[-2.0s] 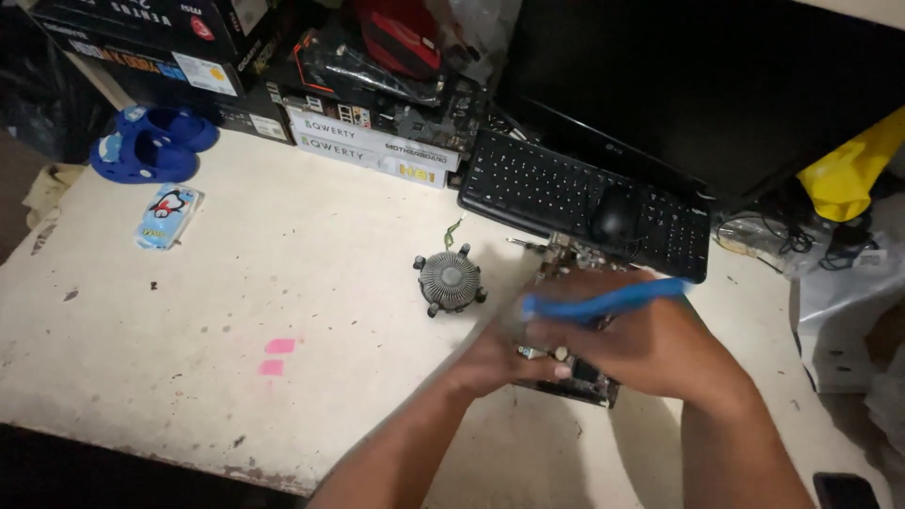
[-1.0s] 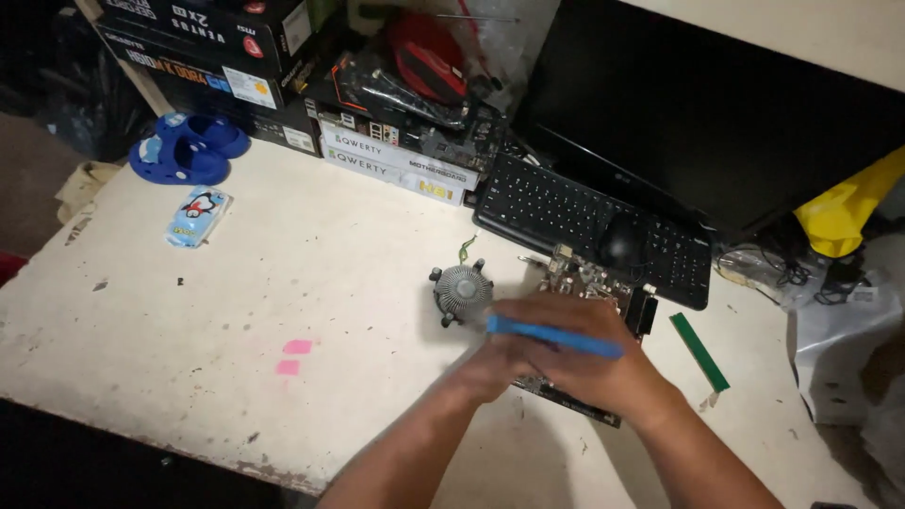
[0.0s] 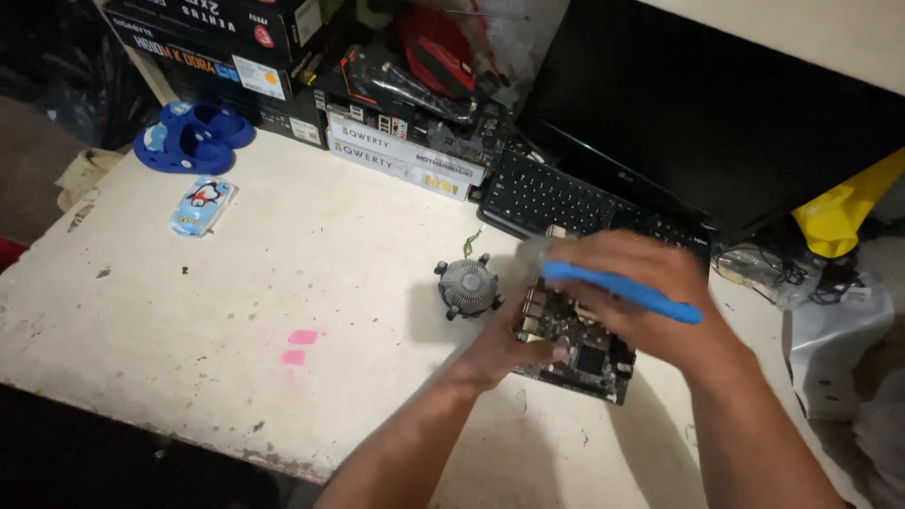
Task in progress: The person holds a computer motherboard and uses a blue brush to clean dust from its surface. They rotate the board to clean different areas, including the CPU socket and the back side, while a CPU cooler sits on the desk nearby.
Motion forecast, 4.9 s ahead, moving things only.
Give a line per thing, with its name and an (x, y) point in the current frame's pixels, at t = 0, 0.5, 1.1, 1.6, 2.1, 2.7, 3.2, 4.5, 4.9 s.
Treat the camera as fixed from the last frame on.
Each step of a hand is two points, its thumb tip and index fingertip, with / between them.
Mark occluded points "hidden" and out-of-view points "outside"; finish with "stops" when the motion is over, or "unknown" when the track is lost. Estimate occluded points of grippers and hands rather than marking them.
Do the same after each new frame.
black computer motherboard: (583, 322) (585, 319) (599, 322) (604, 325) (570, 289) (550, 269) (552, 272) (514, 258) (526, 263)
blue-handled paintbrush: (605, 283) (660, 278) (680, 245) (811, 282) (746, 387) (681, 426) (674, 388) (659, 418) (593, 424)
silver coin cell battery: hidden hidden hidden (577, 356) (543, 324) hidden hidden (517, 298) (520, 304)
left hand: (569, 347)/(558, 270) (569, 351)/(560, 284) (584, 368)/(576, 280) (574, 367)/(566, 284) (521, 349)/(520, 334) (543, 335)/(494, 252) (551, 344)/(504, 257) (505, 321)/(454, 275) (502, 323)/(468, 289)
right hand: (558, 289)/(545, 259) (587, 281)/(575, 258) (612, 250)/(611, 222) (747, 256)/(757, 232) (697, 350)/(695, 332) (629, 377)/(642, 354) (621, 360)/(627, 334) (593, 384)/(591, 360) (539, 407)/(526, 391)

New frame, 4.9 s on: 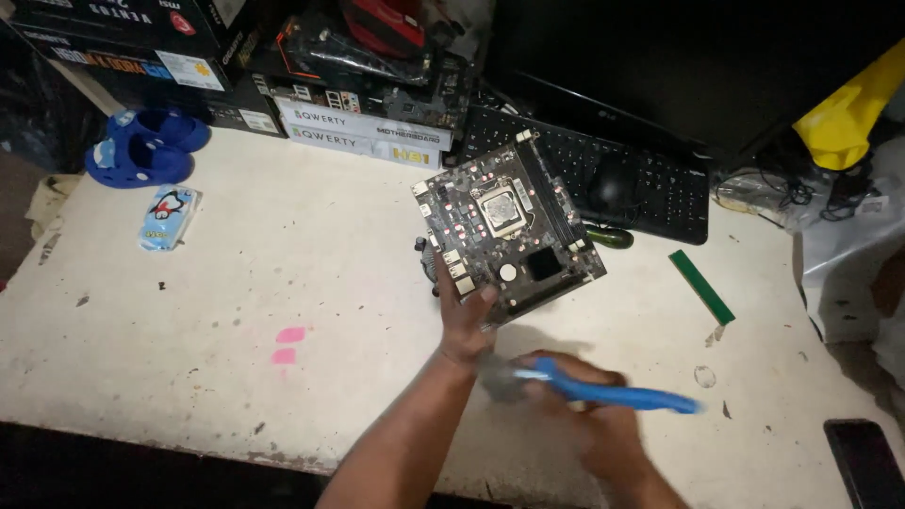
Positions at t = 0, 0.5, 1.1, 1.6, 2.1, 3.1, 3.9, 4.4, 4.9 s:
black computer motherboard: (508, 228) (538, 238) (520, 205) (525, 213) (541, 223) (548, 244) (565, 251) (540, 247) (532, 250)
blue-handled paintbrush: (587, 389) (573, 401) (591, 339) (602, 340) stops
silver coin cell battery: (508, 271) (530, 285) (515, 265) (513, 279) (531, 285) hidden hidden (650, 291) (653, 299)
left hand: (491, 294)/(452, 264) (514, 306)/(514, 288) (508, 281)/(444, 242) (514, 294)/(489, 236) (529, 296)/(501, 238) (529, 300)/(498, 266) (540, 282)/(524, 230) (503, 288)/(473, 256) (491, 291)/(465, 260)
right hand: (528, 379)/(516, 363) (527, 398)/(514, 368) (565, 346)/(584, 353) (582, 321)/(583, 282) (563, 300)/(546, 272) (586, 307)/(576, 288) (598, 299)/(580, 300) (663, 294)/(660, 284) (581, 344)/(608, 336)

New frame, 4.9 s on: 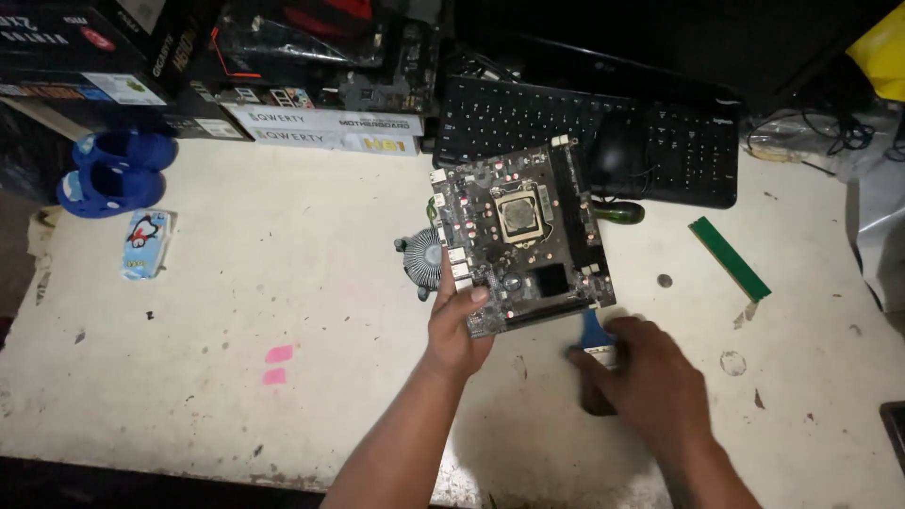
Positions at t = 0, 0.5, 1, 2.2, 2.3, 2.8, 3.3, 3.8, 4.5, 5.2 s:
black computer motherboard: (523, 238) (509, 232) (533, 271) (519, 229) (521, 236) (550, 261) (577, 275) (572, 280) (600, 303) (591, 292)
blue-handled paintbrush: (597, 346) (774, 335) (694, 413) (754, 352) (705, 369) (788, 356) (855, 393) (796, 401) outside outside
left hand: (478, 290)/(453, 253) (487, 305)/(445, 247) (548, 381)/(480, 283) (537, 337)/(466, 248) (538, 339)/(470, 251) (564, 378)/(503, 269) (581, 384)/(528, 270) (550, 387)/(521, 295) (592, 410)/(551, 317) (564, 396)/(502, 299)
right hand: (575, 350)/(609, 335) (701, 319)/(730, 314) (604, 385)/(599, 325) (634, 323)/(641, 300) (617, 336)/(619, 316) (664, 342)/(661, 311) (693, 350)/(711, 306) (669, 368)/(660, 333) (716, 431)/(744, 396) (685, 484)/(659, 463)

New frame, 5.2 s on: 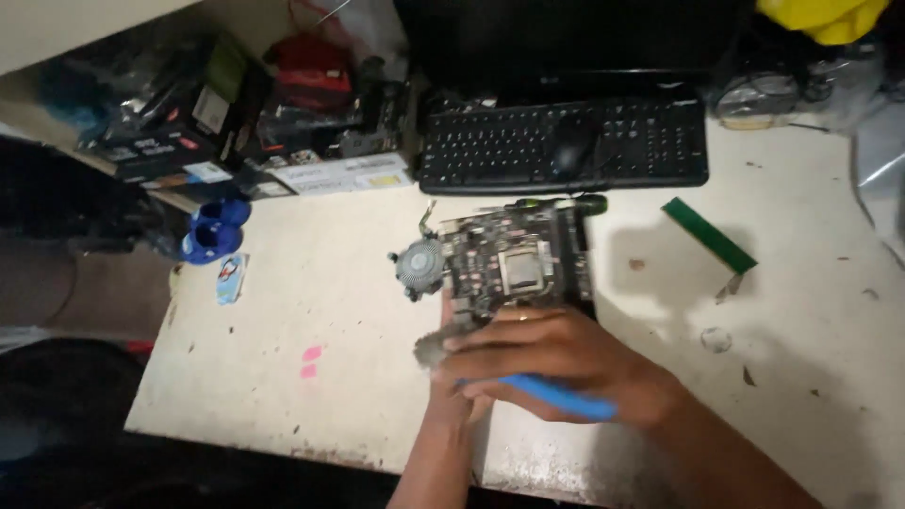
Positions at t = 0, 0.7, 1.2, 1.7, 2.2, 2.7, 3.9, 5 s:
black computer motherboard: (518, 273) (539, 259) (525, 257) (508, 245) (493, 246) (478, 244) (482, 237) (491, 245)
blue-handled paintbrush: (523, 385) (473, 377) (522, 389) (758, 209) (668, 163) (632, 115) (477, 256) (626, 246)
left hand: (491, 364)/(446, 288) (502, 364)/(457, 269) (511, 347)/(467, 253) (470, 325)/(447, 228) (449, 318)/(454, 230) (442, 319)/(433, 232) (453, 308)/(447, 247) (412, 281)/(455, 240)
right hand: (480, 389)/(441, 366) (462, 388)/(425, 368) (477, 378)/(440, 352) (720, 203)/(774, 123) (623, 157)/(656, 88) (591, 140)/(604, 87) (433, 247)/(416, 216) (590, 223)/(558, 181)

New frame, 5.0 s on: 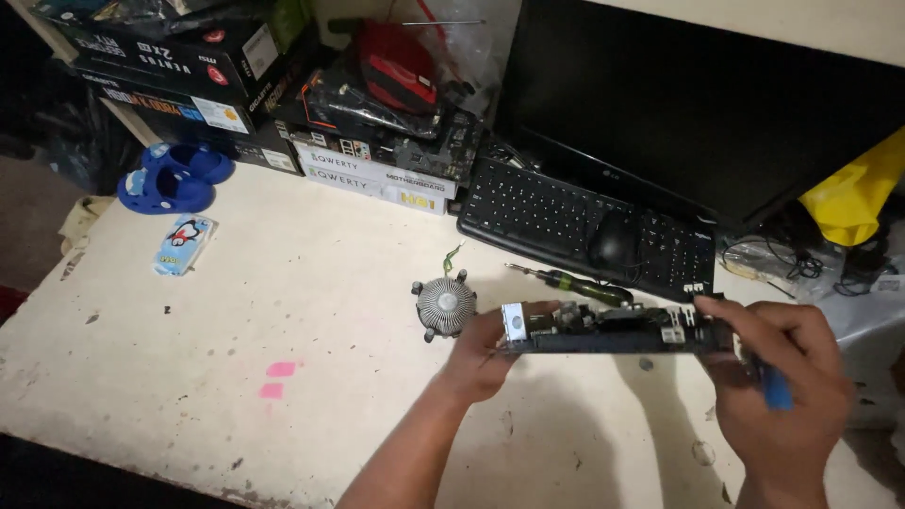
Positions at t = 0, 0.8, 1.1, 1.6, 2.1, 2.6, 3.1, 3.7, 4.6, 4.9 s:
black computer motherboard: (611, 329) (569, 313) (575, 319) (587, 325) (585, 326) (586, 327) (586, 328) (619, 348) (584, 310) (575, 297)
blue-handled paintbrush: (774, 382) (672, 313) (671, 344) (661, 376) (661, 376) (662, 378) (662, 371) (756, 398) (733, 393) (696, 386)
left hand: (517, 340)/(551, 306) (497, 279)/(517, 286) (501, 285)/(494, 303) (505, 299)/(489, 318) (507, 300)/(500, 301) (511, 307)/(504, 303) (504, 313)/(498, 289) (520, 333)/(511, 293) (485, 292)/(500, 277) (478, 287)/(490, 269)
right hand: (718, 342)/(716, 298) (621, 307)/(635, 324) (629, 326)/(634, 340) (628, 345)/(642, 351) (627, 345)/(638, 352) (627, 346)/(639, 353) (627, 344)/(635, 345) (676, 385)/(683, 353) (756, 384)/(729, 367) (667, 351)/(688, 317)

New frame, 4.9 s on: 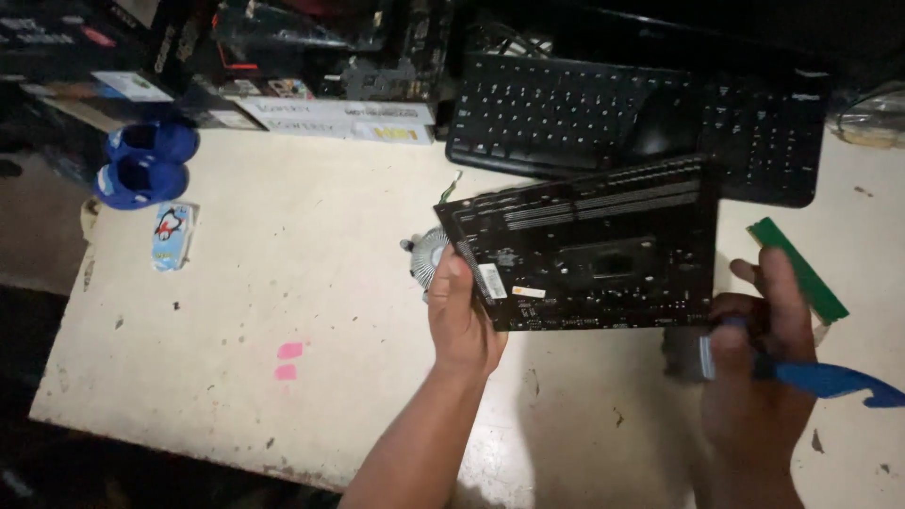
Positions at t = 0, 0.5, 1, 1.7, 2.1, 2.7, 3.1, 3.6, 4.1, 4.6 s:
black computer motherboard: (594, 252) (563, 254) (669, 245) (647, 299) (631, 289) (622, 294) (615, 298) (600, 285) (571, 263) (558, 280)
blue-handled paintbrush: (778, 368) (658, 378) (781, 341) (820, 322) (790, 308) (779, 310) (786, 316) (800, 311) (801, 363) (720, 412)
left hand: (458, 262)/(478, 227) (430, 256)/(465, 216) (515, 317)/(498, 280) (525, 284)/(548, 240) (526, 267)/(530, 256) (563, 281)/(529, 211) (561, 283)/(509, 215) (539, 278)/(482, 216) (517, 277)/(452, 222) (515, 294)/(456, 232)
right hand: (732, 325)/(772, 257) (605, 379)/(600, 357) (746, 309)/(742, 322) (756, 312)/(741, 278) (725, 292)/(741, 306) (714, 298)/(710, 286) (716, 308)/(721, 287) (779, 289)/(722, 281) (874, 332)/(842, 301) (692, 412)/(746, 335)

